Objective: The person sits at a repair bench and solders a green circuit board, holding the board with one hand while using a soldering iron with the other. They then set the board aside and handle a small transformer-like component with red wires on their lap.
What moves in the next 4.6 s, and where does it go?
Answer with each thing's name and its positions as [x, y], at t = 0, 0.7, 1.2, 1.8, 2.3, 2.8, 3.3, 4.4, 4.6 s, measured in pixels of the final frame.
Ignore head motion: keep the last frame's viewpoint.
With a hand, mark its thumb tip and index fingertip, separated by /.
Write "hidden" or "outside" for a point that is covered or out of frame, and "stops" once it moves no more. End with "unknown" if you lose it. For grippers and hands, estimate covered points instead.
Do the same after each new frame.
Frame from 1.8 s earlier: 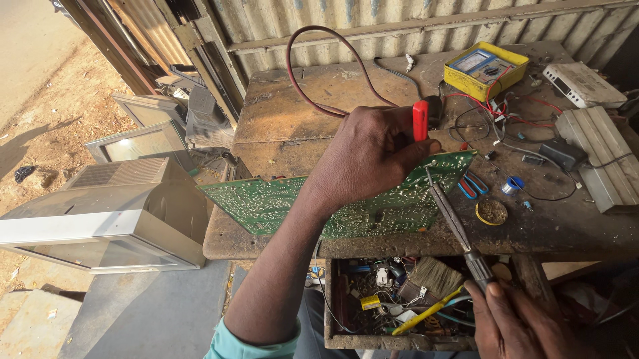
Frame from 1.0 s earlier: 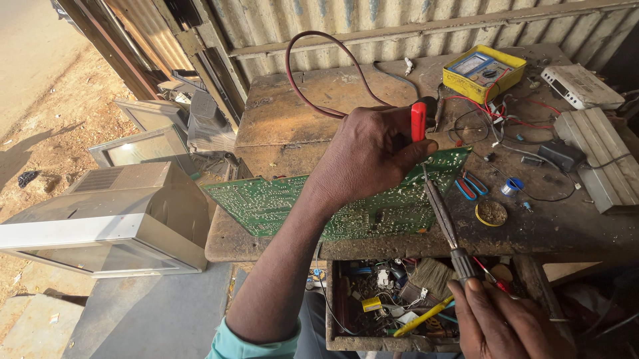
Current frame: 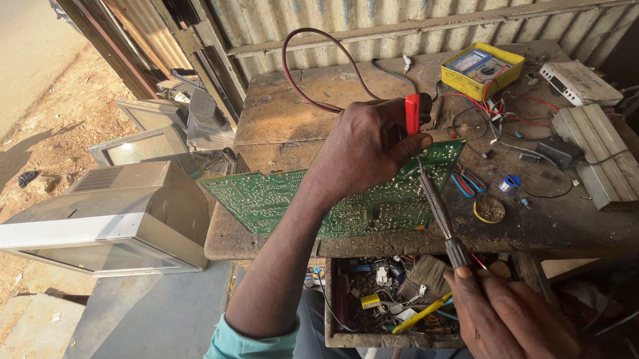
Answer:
green circuit board: [341, 204] [344, 205] [345, 201] [349, 196] [381, 207] [380, 200] [320, 190] [347, 255] [356, 260]
soldering iron: [453, 243] [456, 247] [460, 241] [507, 242] outside outside [614, 203] stops
red-handled screwdriver: [412, 118] [413, 114] [413, 107] [422, 110] [416, 124] [426, 123] [439, 137] [605, 357] outside
left hand: [428, 142]/[421, 117] [429, 135]/[419, 123] [430, 129]/[412, 126] [439, 133]/[433, 109] [434, 148]/[421, 137] [453, 145]/[432, 130] [448, 163]/[413, 157] [338, 344]/[365, 346] [344, 325]/[371, 334]
right hand: [451, 292]/[461, 265] [460, 305]/[469, 275] [467, 300]/[473, 272] [525, 282]/[550, 259] outside outside [586, 199]/[630, 170] outside/[586, 328] outside/[608, 334]

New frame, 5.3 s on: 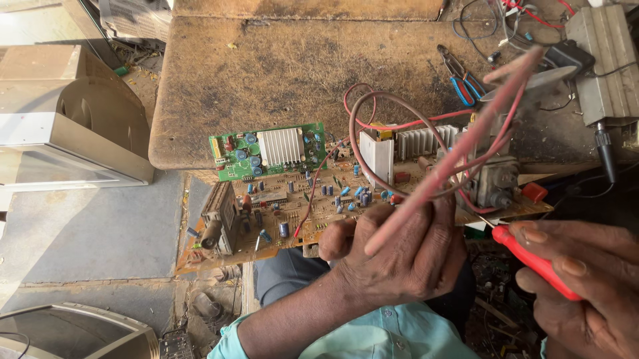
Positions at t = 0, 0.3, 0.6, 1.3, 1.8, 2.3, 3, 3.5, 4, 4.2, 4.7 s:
green circuit board: [341, 194] [341, 194] [340, 196] [312, 194] [306, 178] [312, 155] [392, 176] [406, 169] [357, 156] stops
soldering iron: [602, 138] [602, 138] [602, 138] hidden hidden hidden hidden [593, 170] [570, 173] [560, 174] [530, 178]
red-handled screwdriver: [523, 253] [525, 245] [529, 252] [558, 138] [559, 68] [525, 18] [511, 25] [467, 71] [472, 22] [477, 20] [477, 24]
left hand: [445, 238]/[443, 211] [429, 243]/[437, 204] [430, 241]/[427, 194] [469, 174]/[468, 144] [528, 118]/[486, 75] [507, 75]/[500, 27] [527, 60]/[508, 36] [480, 84]/[479, 68] [486, 61]/[468, 50] [489, 59]/[479, 41] [488, 62]/[466, 52]
right hand: [526, 265]/[553, 242] [527, 256]/[552, 233] [533, 256]/[559, 234] [539, 144]/[598, 81] [538, 89]/[590, 9] [508, 59]/outside [624, 117]/outside [595, 204]/[623, 199] [568, 180]/[577, 179] [565, 170]/[570, 167] [550, 191]/[551, 185]

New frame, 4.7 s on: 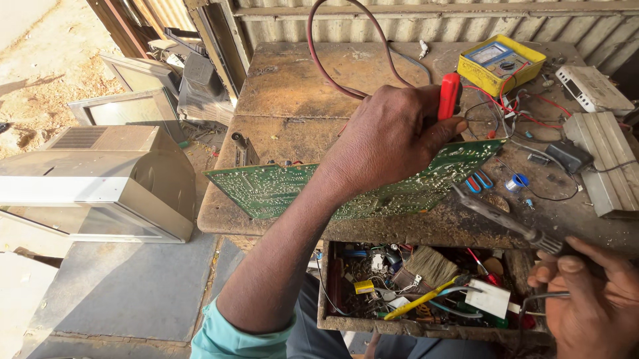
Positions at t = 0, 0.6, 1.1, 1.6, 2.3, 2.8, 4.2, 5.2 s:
soldering iron: [541, 240] [517, 221] [514, 207] [511, 198] [512, 199] [494, 207] [508, 200] [498, 209]
right hand: [565, 256]/[566, 249] [542, 240]/[542, 233] [538, 220]/[537, 215] [537, 212]/[534, 200] [538, 211]/[536, 198] [517, 222]/[515, 207] [533, 212]/[533, 201] [524, 224]/[522, 212]

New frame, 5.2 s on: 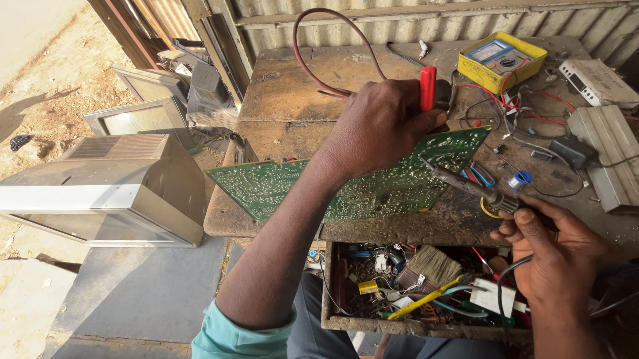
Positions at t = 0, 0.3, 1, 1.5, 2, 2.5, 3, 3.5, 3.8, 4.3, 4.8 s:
soldering iron: [496, 200] [491, 207] [491, 212] [490, 213] [494, 216] [490, 216] [491, 216] [480, 231] [485, 229] [485, 225] [482, 223]
red-handled screwdriver: [427, 92] [422, 91] [423, 100] [421, 103] [420, 107] [423, 109] [425, 110] [421, 112] [422, 115] [419, 112] [413, 103]
left hand: [441, 119]/[432, 112] [439, 116]/[424, 113] [439, 125]/[425, 121] [436, 129]/[422, 123] [437, 133]/[421, 129] [442, 136]/[423, 128] [442, 136]/[426, 128] [438, 138]/[420, 129] [438, 142]/[419, 129] [434, 137]/[422, 123] [427, 125]/[411, 121]
right hand: [524, 215]/[522, 203] [522, 224]/[519, 212] [521, 229]/[519, 217] [520, 231]/[518, 219] [522, 233]/[519, 223] [517, 233]/[515, 222] [516, 233]/[515, 222] [500, 253]/[500, 241] [506, 248]/[504, 235] [508, 245]/[510, 232] [505, 242]/[507, 228]

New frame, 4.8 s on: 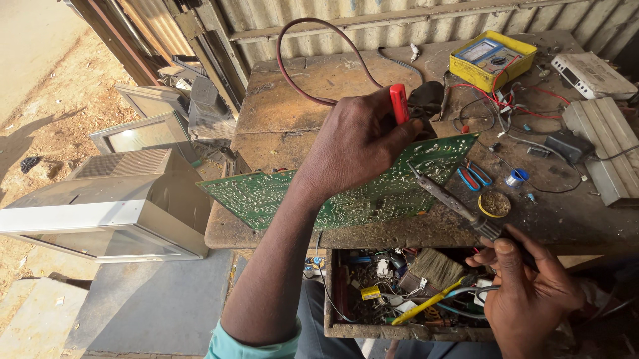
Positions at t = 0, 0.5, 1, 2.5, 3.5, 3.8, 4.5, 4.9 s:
soldering iron: [480, 224] [478, 224] [481, 223] [474, 219] [508, 229] [498, 227] stops
left hand: [416, 128]/[400, 125] [414, 128]/[399, 130] [422, 137]/[417, 121] [408, 127]/[387, 125] [408, 126]/[388, 123] [407, 126]/[391, 122] [410, 129]/[395, 124] [413, 128]/[400, 122]
right hand: [505, 243]/[507, 229] [502, 243]/[502, 230] [505, 242]/[506, 228] [500, 234]/[492, 226] [537, 249]/[532, 243] [522, 248]/[521, 237] [518, 245]/[519, 235] [518, 243]/[519, 232]

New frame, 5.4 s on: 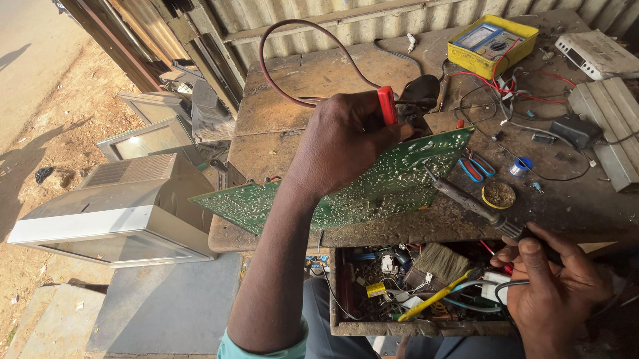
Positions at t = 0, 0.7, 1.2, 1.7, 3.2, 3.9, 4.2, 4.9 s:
green circuit board: [339, 196] [339, 195] [338, 193] [339, 193] [341, 201] [343, 201] [344, 202] [343, 209]
soldering iron: [502, 223] [494, 219] [491, 218] [491, 218] [494, 211] [520, 182] [516, 192] [496, 205]
left hand: [407, 132]/[393, 129] [403, 131]/[387, 130] [400, 131]/[383, 130] [401, 132]/[384, 130] [408, 136]/[402, 123] [411, 138]/[407, 123] [413, 137]/[410, 122] [411, 133]/[399, 93]
right hand: [528, 245]/[524, 239] [519, 237]/[516, 228] [515, 235]/[512, 225] [515, 235]/[513, 224] [515, 224]/[513, 212] [546, 192]/[549, 179] [542, 205]/[545, 190] [520, 222]/[522, 204]

